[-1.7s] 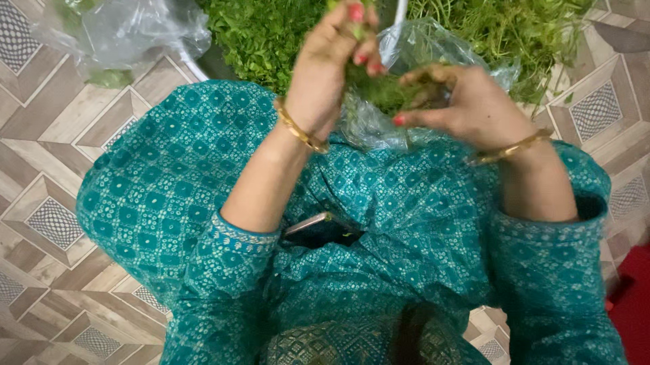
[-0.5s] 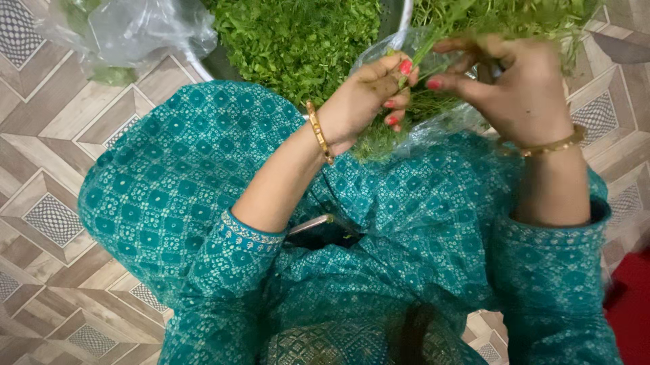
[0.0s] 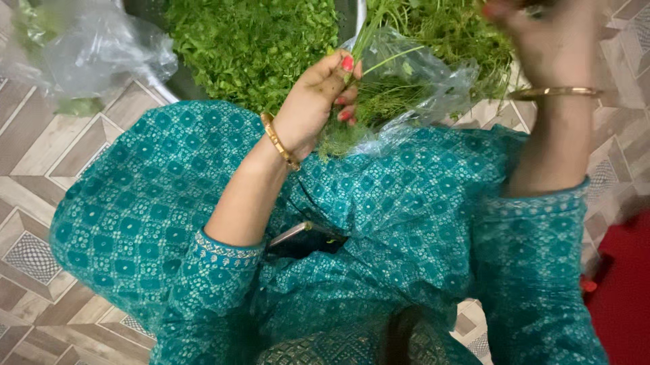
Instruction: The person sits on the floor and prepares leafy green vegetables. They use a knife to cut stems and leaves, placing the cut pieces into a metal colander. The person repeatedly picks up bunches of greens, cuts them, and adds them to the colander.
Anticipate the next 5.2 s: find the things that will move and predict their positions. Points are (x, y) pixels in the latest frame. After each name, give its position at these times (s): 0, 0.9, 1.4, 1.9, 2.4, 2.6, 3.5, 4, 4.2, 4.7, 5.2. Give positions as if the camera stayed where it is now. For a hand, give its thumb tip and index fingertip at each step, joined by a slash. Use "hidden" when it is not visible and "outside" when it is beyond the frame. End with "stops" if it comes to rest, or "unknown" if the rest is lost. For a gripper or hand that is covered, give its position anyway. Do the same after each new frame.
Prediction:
blue-handled knife: (448, 55) (463, 33) hidden hidden hidden hidden hidden (492, 63) (507, 36) hidden hidden
bunch of green herb sprigs: (352, 67) (370, 71) (317, 30) (319, 34) (323, 37) (324, 39) (321, 24) (313, 30) (312, 30) (359, 109) (337, 117)
left hand: (350, 70)/(359, 77) (360, 76)/(372, 88) (314, 35)/(329, 43) (315, 32)/(330, 47) (320, 36)/(335, 54) (321, 38)/(335, 56) (316, 33)/(330, 52) (306, 32)/(321, 52) (306, 36)/(320, 55) (347, 114)/(351, 123) (321, 130)/(321, 131)
right hand: (476, 18)/(477, 12) (424, 6)/(428, 8) (428, 113)/(440, 101) (418, 111)/(432, 99) (413, 58)/(429, 42) (435, 57)/(449, 39) (431, 92)/(442, 88) (449, 81)/(450, 70) (470, 49)/(478, 39) (390, 100)/(391, 86) (386, 83)/(391, 74)

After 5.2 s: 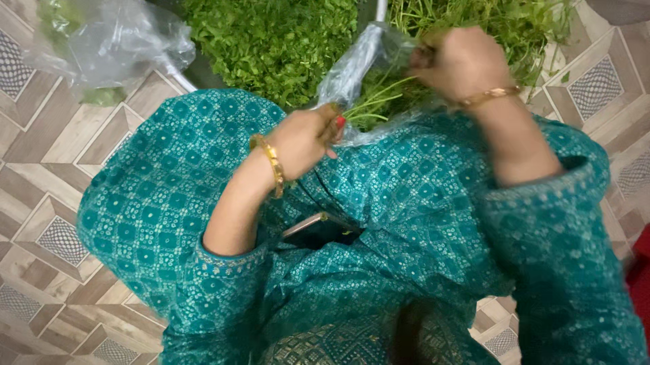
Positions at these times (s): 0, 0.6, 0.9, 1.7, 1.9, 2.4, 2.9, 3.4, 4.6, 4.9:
blue-handled knife: hidden (519, 20) (405, 70) (512, 33) (490, 20) (330, 50) (313, 15) outside hidden hidden
bunch of green herb sprigs: (355, 109) (324, 50) (360, 30) outside (315, 18) (308, 60) (289, 19) (298, 10) (292, 12) outside
left hand: (337, 123)/(338, 124) (317, 60)/(323, 79) (349, 46)/(356, 59) outside (326, 33)/(330, 46) (307, 69)/(311, 80) (287, 33)/(290, 24) (302, 20)/(307, 5) (280, 21)/(281, 13) (263, 11)/outside
right hand: (410, 73)/(416, 64) (484, 36)/(511, 24) (393, 76)/(403, 91) outside/(500, 26) outside/(478, 14) (323, 68)/(336, 68) (315, 7)/(337, 50) (321, 7)/(327, 44) (330, 37)/(320, 31) (316, 3)/(332, 42)

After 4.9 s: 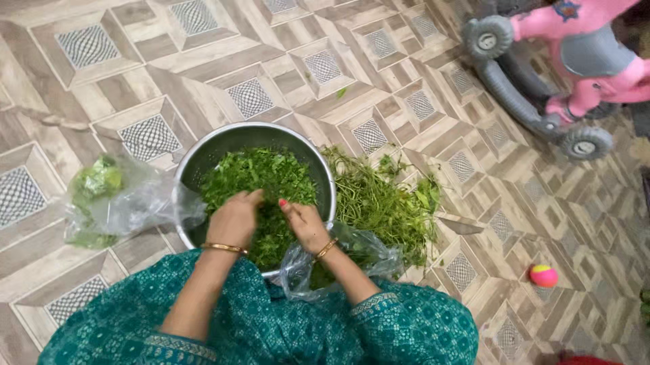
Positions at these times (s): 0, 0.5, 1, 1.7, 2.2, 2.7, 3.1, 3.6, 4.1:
bunch of green herb sprigs: (264, 201) (274, 211) (277, 208) (253, 203) (277, 212) stops
left hand: (256, 207)/(261, 202) (271, 214)/(274, 208) (272, 213)/(276, 211) (255, 209)/(260, 204) (269, 220)/(273, 214) (267, 211)/(272, 205) (277, 211)/(278, 204) (270, 210)/(273, 202) (273, 211)/(279, 206)
right hand: (286, 205)/(293, 226) (286, 202)/(277, 216) (290, 210)/(292, 227) (292, 207)/(298, 227) (294, 211)/(290, 229) (291, 211)/(296, 229) (292, 203)/(297, 226) (290, 208)/(295, 230) (290, 206)/(292, 228)

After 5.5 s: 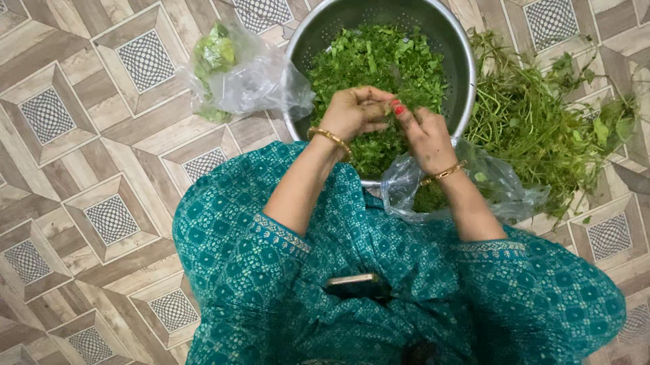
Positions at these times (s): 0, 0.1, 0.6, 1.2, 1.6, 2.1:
blue-handled knife: (400, 98) (400, 99) (400, 102) (394, 103) (416, 97) (400, 110)
bunch of green herb sprigs: (392, 107) (395, 110) (379, 97) (387, 114) (367, 91) hidden
left hand: (385, 105)/(391, 99) (387, 109)/(393, 100) (374, 95)/(375, 87) (386, 112)/(390, 108) (365, 93)/(367, 85) (363, 89)/(381, 69)
right hand: (399, 109)/(412, 133) (405, 105)/(411, 133) (405, 107)/(407, 136) (398, 110)/(403, 133) (389, 124)/(424, 96) (417, 100)/(427, 85)

